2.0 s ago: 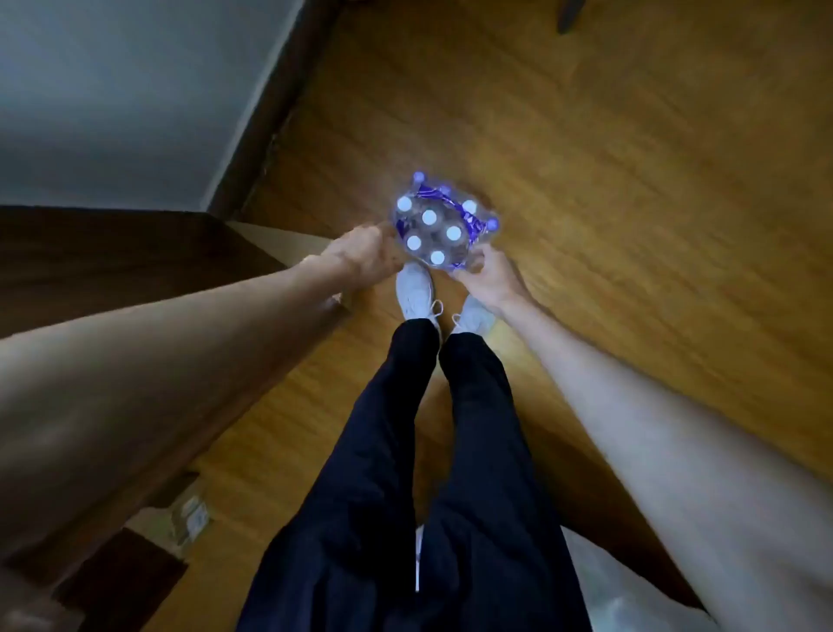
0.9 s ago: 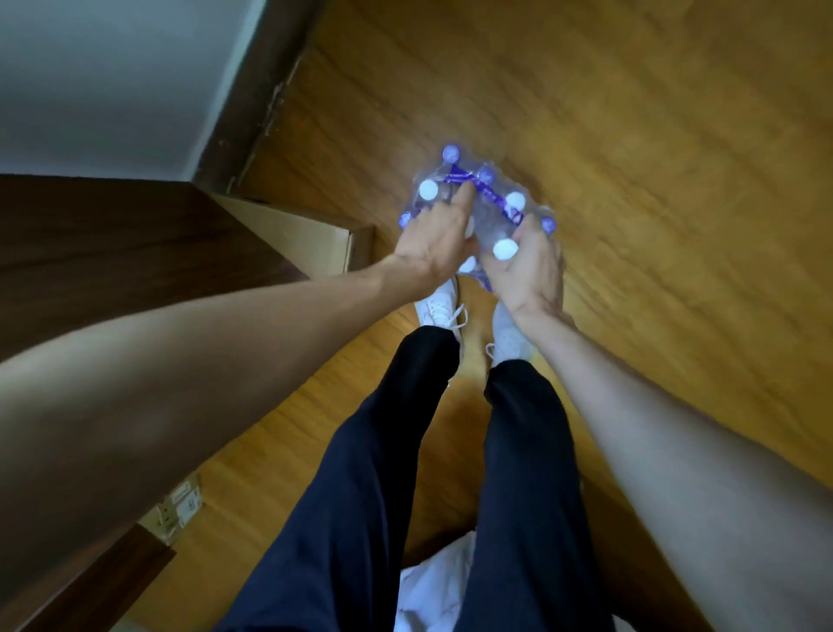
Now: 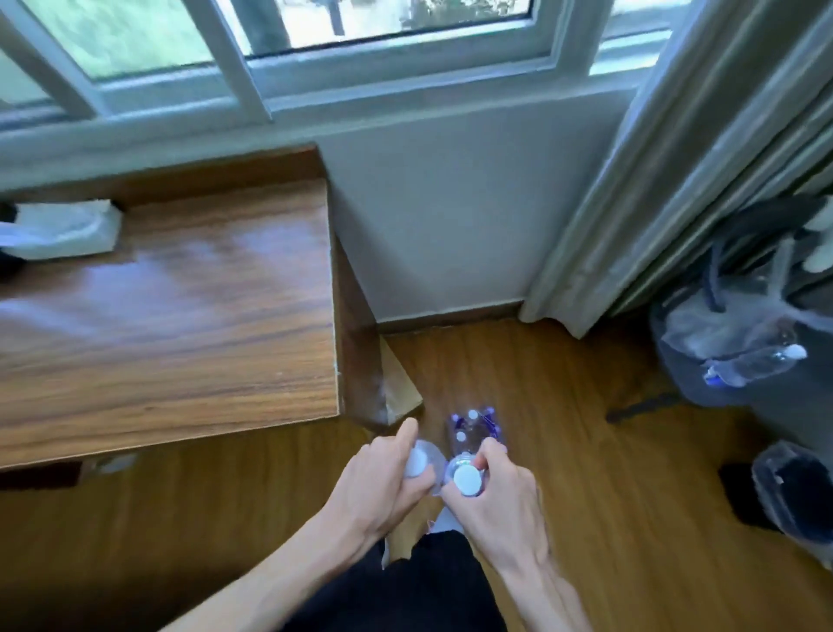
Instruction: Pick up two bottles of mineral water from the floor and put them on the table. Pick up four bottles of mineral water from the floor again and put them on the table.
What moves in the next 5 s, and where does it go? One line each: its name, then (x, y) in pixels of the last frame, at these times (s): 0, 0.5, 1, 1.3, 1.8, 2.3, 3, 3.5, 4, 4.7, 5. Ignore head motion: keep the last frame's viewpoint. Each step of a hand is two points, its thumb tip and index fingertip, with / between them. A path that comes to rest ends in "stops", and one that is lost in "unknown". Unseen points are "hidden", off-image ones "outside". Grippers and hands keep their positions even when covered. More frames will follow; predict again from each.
white-capped water bottle: (424, 466) (134, 494) outside outside outside outside outside stops
white-capped water bottle: (465, 477) (183, 469) outside outside outside outside outside outside stops
left hand: (435, 468)/(416, 453) (102, 489)/(54, 502) outside outside outside outside outside outside outside (150, 385)/(182, 345) (283, 409)/(311, 369)
right hand: (443, 484)/(478, 482) (106, 491)/(145, 464) outside outside outside outside outside outside outside (187, 420)/(227, 405) (326, 462)/(364, 450)

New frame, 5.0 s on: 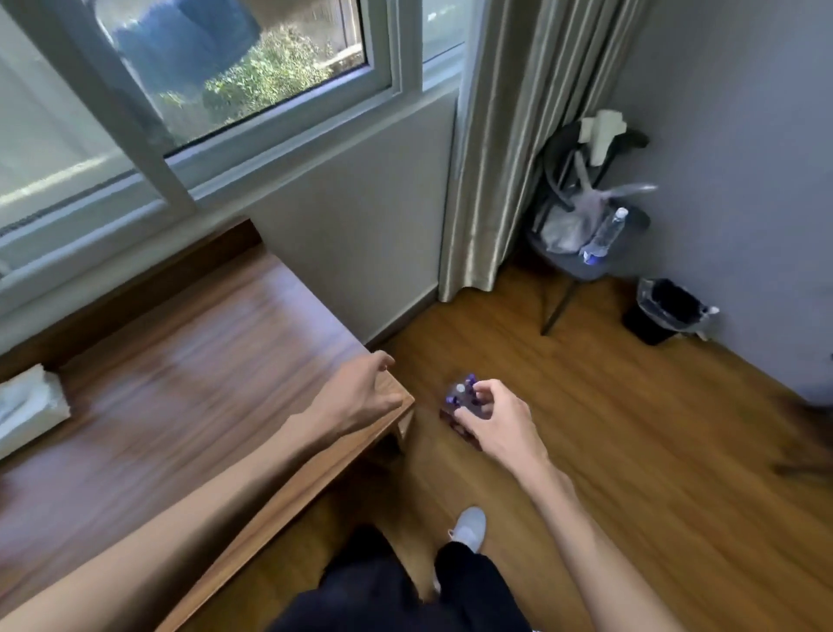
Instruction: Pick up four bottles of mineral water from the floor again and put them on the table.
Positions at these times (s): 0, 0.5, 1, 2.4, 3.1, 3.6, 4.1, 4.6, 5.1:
white-capped water bottle: (462, 413) (462, 413) (462, 413) (494, 365) (494, 386) outside outside outside outside
white-capped water bottle: (475, 424) (475, 424) (475, 424) (517, 379) (538, 356) outside outside outside outside
left hand: (400, 393)/(393, 360) (468, 356)/(455, 342) (474, 376)/(470, 377) (502, 366)/(488, 361) (503, 371)/(483, 387) outside outside outside outside
right hand: (456, 409)/(471, 388) (506, 386)/(519, 374) (488, 397)/(494, 396) (517, 379)/(522, 380) (508, 369)/(523, 351) outside outside outside outside

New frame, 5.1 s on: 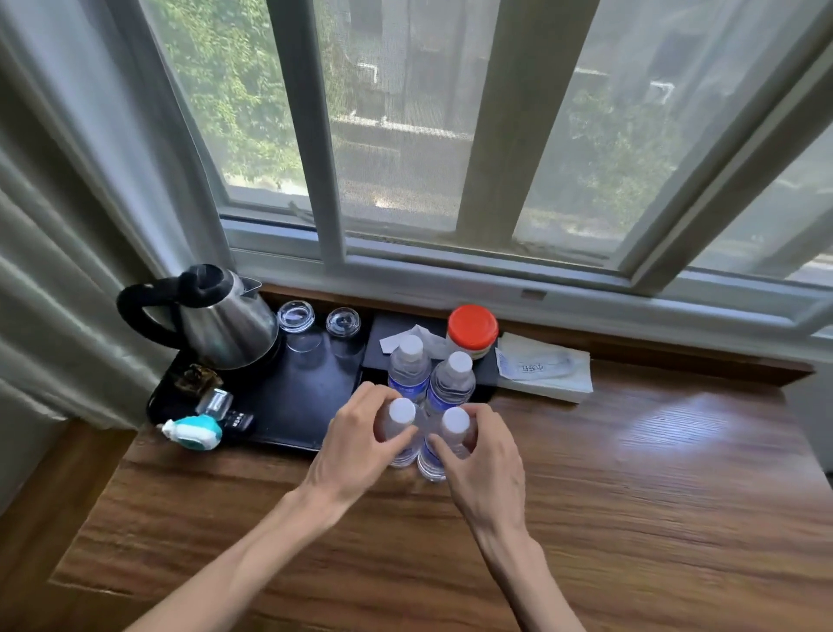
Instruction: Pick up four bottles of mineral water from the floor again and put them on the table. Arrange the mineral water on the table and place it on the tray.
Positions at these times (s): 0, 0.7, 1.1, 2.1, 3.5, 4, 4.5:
white-capped water bottle: (400, 434) (403, 420) (402, 419) (325, 416) (284, 338) (283, 322) (283, 322)
white-capped water bottle: (444, 444) (446, 427) (446, 432) (364, 434) (313, 341) (321, 326) (321, 326)
left hand: (417, 430)/(406, 406) (412, 420)/(405, 378) (410, 424)/(402, 382) (334, 381)/(313, 383) (275, 308)/(272, 292) (267, 360)/(271, 328) (411, 409)/(386, 355)
right hand: (431, 436)/(456, 415) (438, 418)/(460, 393) (434, 430)/(459, 400) (346, 394)/(378, 400) (296, 315)/(314, 309) (330, 372)/(342, 351) (437, 419)/(479, 396)

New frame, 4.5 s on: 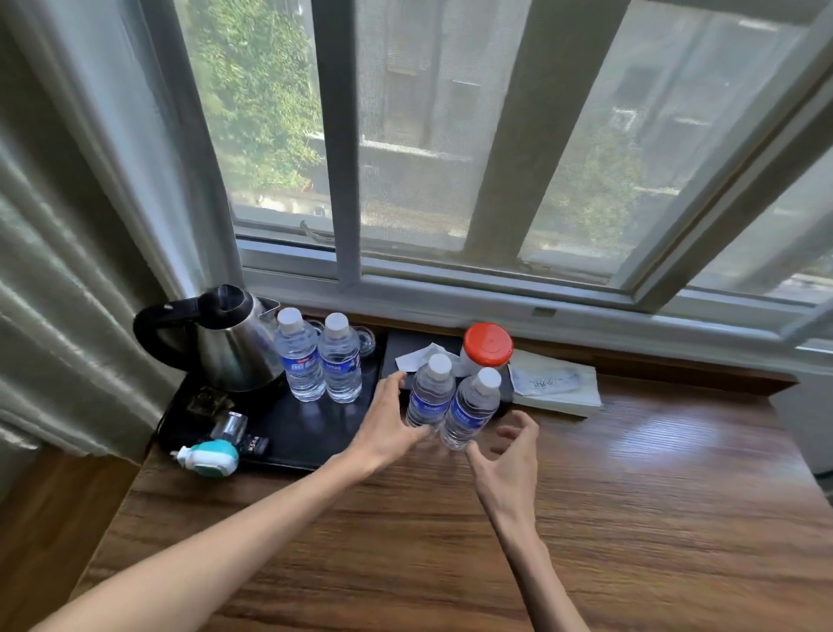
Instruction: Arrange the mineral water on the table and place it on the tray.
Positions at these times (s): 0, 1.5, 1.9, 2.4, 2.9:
white-capped water bottle: (429, 394) (300, 398) (276, 381) (286, 386) (286, 385)
white-capped water bottle: (471, 408) (351, 396) (324, 383) (331, 388) (332, 389)
left hand: (438, 428)/(409, 374) (330, 415)/(297, 378) (300, 402)/(273, 373) (306, 405)/(282, 378) (309, 407)/(280, 381)
right hand: (466, 438)/(505, 414) (325, 418)/(356, 379) (291, 399)/(328, 371) (302, 400)/(336, 376) (300, 402)/(340, 372)

